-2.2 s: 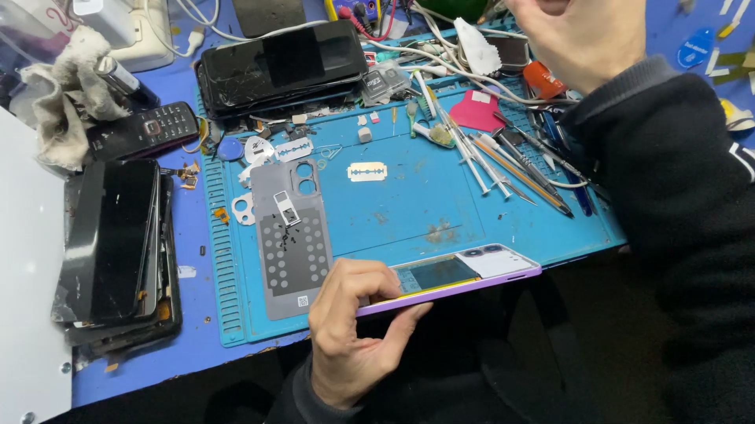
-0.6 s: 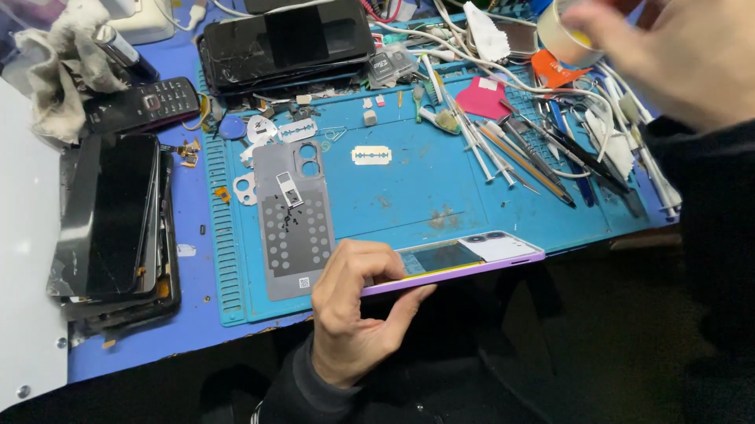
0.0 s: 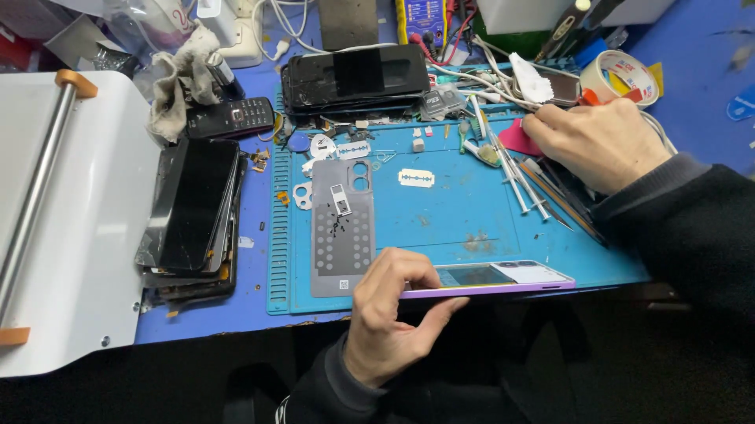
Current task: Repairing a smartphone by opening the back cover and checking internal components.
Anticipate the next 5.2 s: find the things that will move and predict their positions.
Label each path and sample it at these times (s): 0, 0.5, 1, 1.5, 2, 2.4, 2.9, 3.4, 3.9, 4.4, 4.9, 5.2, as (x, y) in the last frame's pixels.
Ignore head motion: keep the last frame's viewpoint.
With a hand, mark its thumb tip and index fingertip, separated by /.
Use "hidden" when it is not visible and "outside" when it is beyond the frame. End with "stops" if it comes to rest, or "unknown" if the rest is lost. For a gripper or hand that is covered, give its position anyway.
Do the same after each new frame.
smartphone body with yellow-edged battery: (478, 279) (479, 281) (476, 274) (473, 263) (475, 270) (468, 271) (463, 274) (445, 273) (453, 272) (418, 232) (404, 243) (433, 245)
purple phone midframe: (481, 289) (481, 291) (479, 274) (473, 258) (475, 264) (468, 265) (463, 269) (445, 268) (453, 267) (421, 198) (409, 223) (437, 224)
small lavender pry pick: hidden hidden hidden (618, 226) (549, 274) (535, 270) (518, 271) (469, 276) (492, 274) (466, 231) (480, 227) (504, 223)
left hand: (460, 297)/(432, 284) (463, 300)/(432, 285) (452, 285)/(425, 263) (433, 274)/(414, 251) (436, 279)/(412, 260) (437, 282)/(412, 261) (429, 286)/(407, 264) (427, 283)/(412, 262) (444, 279)/(444, 262) (398, 191)/(389, 198) (446, 208)/(423, 224) (478, 216)/(449, 233)
right hand: (560, 141)/(544, 122) (564, 143)/(531, 125) (542, 140)/(537, 123) (618, 234)/(630, 215) (570, 293)/(552, 273) (565, 279)/(538, 267) (551, 271)/(524, 263) (493, 271)/(478, 263) (502, 271)/(503, 262) (463, 238)/(483, 230) (478, 226)/(506, 230) (499, 224)/(539, 231)

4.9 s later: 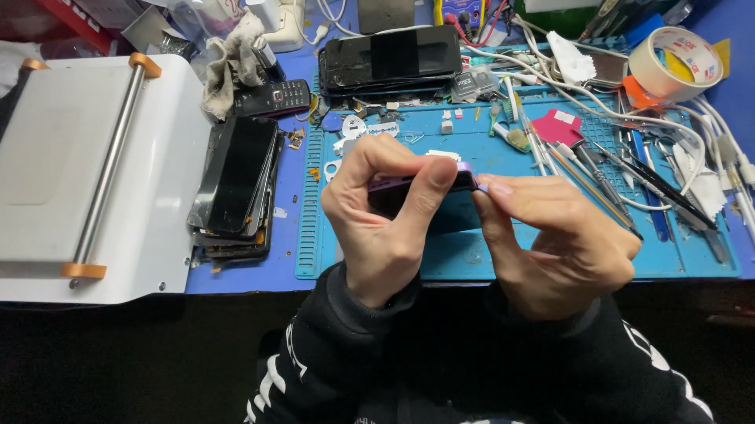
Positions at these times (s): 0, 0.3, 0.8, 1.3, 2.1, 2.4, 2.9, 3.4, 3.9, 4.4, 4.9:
smartphone body with yellow-edged battery: (407, 198) (434, 200) (457, 210) (477, 210) (476, 209) (467, 209) (477, 200) (469, 196) (464, 196) (536, 190) (549, 222)
purple phone midframe: (413, 179) (438, 181) (465, 198) (486, 199) (484, 198) (473, 198) (478, 193) (469, 189) (463, 190) (534, 172) (549, 218)
small lavender pry pick: (481, 186) (504, 182) (545, 200) (581, 214) (556, 203) (533, 201) (491, 203) (500, 198) (475, 206) (606, 182) (626, 236)
left hand: (447, 165)/(426, 181) (476, 173)/(450, 189) (503, 190)/(477, 204) (523, 194)/(497, 201) (520, 188)/(486, 202) (509, 184)/(480, 199) (453, 176)/(477, 192) (424, 183)/(482, 195) (432, 182)/(477, 196) (485, 204)/(493, 179) (557, 224)/(557, 205)
right hand: (481, 186)/(504, 187) (499, 184)/(536, 188) (540, 202)/(575, 211) (574, 213)/(623, 223) (550, 206)/(585, 211) (539, 203)/(561, 202) (524, 193)/(502, 196) (534, 191)/(510, 190) (495, 203)/(484, 196) (603, 188)/(632, 187) (620, 238)/(643, 246)

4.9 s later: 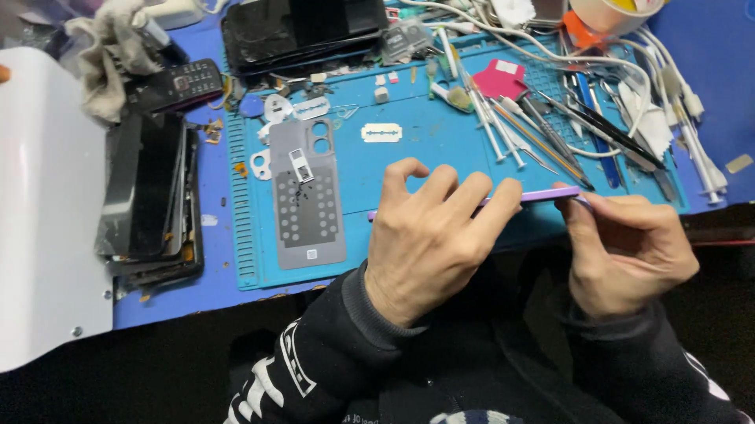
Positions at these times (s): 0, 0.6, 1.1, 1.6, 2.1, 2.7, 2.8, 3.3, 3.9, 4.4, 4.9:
smartphone body with yellow-edged battery: (501, 205) (534, 204) (540, 199) (537, 200) (486, 207) (462, 215) (447, 211) (447, 210) (446, 210) (458, 210) (452, 211)
purple phone midframe: (501, 200) (535, 199) (540, 194) (538, 196) (486, 203) (461, 204) (447, 197) (449, 194) (448, 193) (464, 196) (458, 196)
small lavender pry pick: (582, 200) (579, 196) (596, 205) (586, 200) (562, 204) (532, 209) (526, 209) (506, 206) (512, 203) (533, 206) (509, 205)
left hand: (510, 206)/(508, 185) (525, 202)/(522, 186) (529, 197)/(520, 192) (529, 201)/(522, 187) (509, 212)/(523, 187) (433, 218)/(417, 196) (420, 205)/(399, 179) (394, 184)/(418, 185) (393, 181)/(415, 188) (401, 183)/(418, 190) (413, 182)/(429, 189)
right hand: (575, 203)/(598, 209) (573, 192)/(599, 199) (586, 199)/(617, 207) (583, 195)/(606, 195) (570, 213)/(550, 197) (543, 212)/(549, 198) (535, 211)/(547, 200) (511, 207)/(529, 203) (522, 203)/(530, 193) (533, 209)/(552, 200) (507, 203)/(529, 200)

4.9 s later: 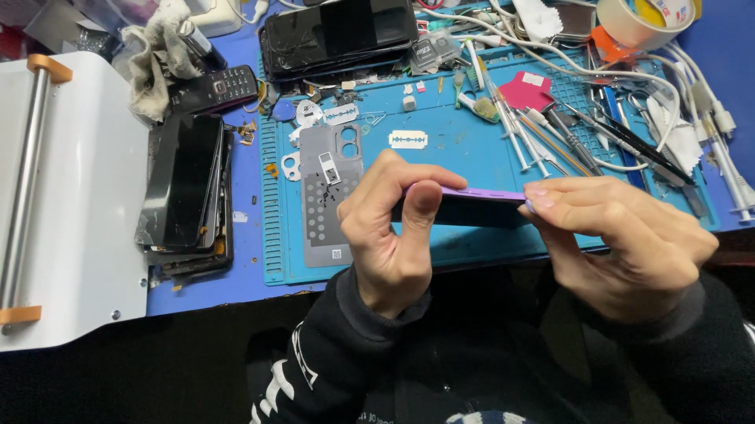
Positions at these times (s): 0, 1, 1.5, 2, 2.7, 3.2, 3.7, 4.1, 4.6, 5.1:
smartphone body with yellow-edged battery: (472, 207) (477, 213) (481, 216) (482, 217) (484, 219) (485, 211) (490, 204) (500, 210) (540, 210) (537, 203)
purple phone midframe: (478, 193) (480, 197) (485, 201) (479, 201) (481, 198) (487, 203) (502, 187) (512, 194) (544, 192) (537, 184)
small lavender pry pick: (528, 205) (510, 207) (503, 213) (505, 211) (495, 210) (545, 213) (589, 186) (588, 194) (623, 182) (622, 186)
left hand: (435, 177)/(449, 187) (465, 183)/(463, 189) (477, 188)/(476, 195) (484, 196)/(483, 192) (490, 196)/(482, 180) (519, 199)/(480, 167) (527, 178)/(486, 194) (541, 186)/(500, 199) (542, 190)/(517, 194) (494, 185)/(512, 187)
right hand: (526, 203)/(548, 200) (503, 201)/(526, 196) (499, 204)/(524, 199) (498, 201)/(527, 196) (496, 199)/(521, 187) (517, 208)/(572, 207) (577, 188)/(625, 193) (578, 193)/(626, 201) (614, 179)/(657, 185) (608, 196)/(666, 178)

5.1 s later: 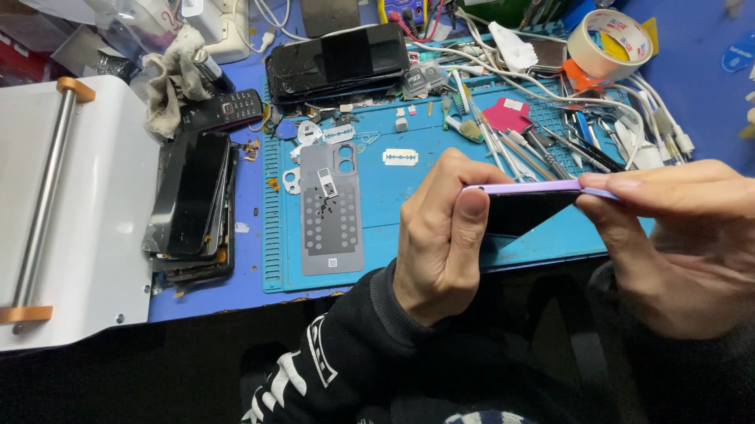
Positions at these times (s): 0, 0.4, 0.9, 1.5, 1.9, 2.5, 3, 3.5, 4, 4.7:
smartphone body with yellow-edged battery: (521, 206) (513, 215) (492, 229) (553, 224) (517, 224) (502, 221) (500, 223) (498, 221) (490, 226) (469, 249)
purple phone midframe: (521, 188) (513, 198) (492, 210) (559, 201) (518, 218) (500, 219) (499, 221) (497, 219) (489, 225) (470, 250)
small lavender pry pick: (599, 193) (566, 204) (481, 237) (650, 200) (607, 226) (606, 226) (603, 223) (605, 224) (567, 220) (575, 195)
left hand: (482, 188)/(499, 193) (554, 223)/(492, 193) (546, 225)/(491, 201) (518, 225)/(517, 208) (526, 220)/(523, 206) (556, 212)/(542, 206) (541, 214)/(536, 214) (545, 213)/(537, 215) (545, 218)/(537, 211) (462, 292)/(475, 280)
right hand: (588, 203)/(637, 185) (581, 213)/(587, 194) (535, 221)/(507, 216) (656, 210)/(659, 205) (602, 236)/(630, 236) (589, 230)/(618, 236) (588, 227)/(613, 244) (590, 226)/(616, 244) (577, 222)/(575, 218) (586, 209)/(593, 195)

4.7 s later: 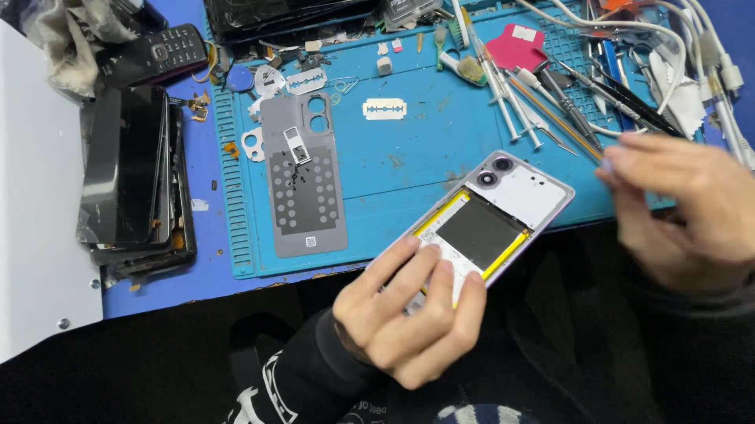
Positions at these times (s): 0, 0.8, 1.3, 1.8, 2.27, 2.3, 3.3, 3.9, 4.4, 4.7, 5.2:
smartphone body with yellow-edged battery: (470, 236) (459, 227) (437, 215) (429, 215) (449, 216) (450, 215) (436, 224) stops
purple phone midframe: (470, 236) (456, 228) (433, 217) (425, 216) (445, 215) (446, 214) (491, 298) (460, 312) (440, 336) (410, 337) (294, 274)
small lavender pry pick: (606, 165) (562, 137) stops
left hand: (460, 284)/(476, 275) (499, 302)/(530, 313) (449, 283)/(461, 261) (413, 268)/(359, 176) (398, 277)/(368, 166) (398, 277)/(370, 167) (352, 313)/(358, 288) (320, 314)/(319, 291) (321, 313)/(323, 287) (318, 287)/(318, 270) (275, 249)/(199, 215)
right hand: (607, 171)/(622, 156) (530, 261)/(508, 203) (449, 186)/(428, 173) (498, 212)/(493, 152) (512, 256)/(505, 167) (514, 256)/(507, 167) (616, 351)/(595, 281) (605, 341)/(592, 311) (567, 375)/(551, 362) (531, 417)/(517, 396) (375, 390)/(338, 357)

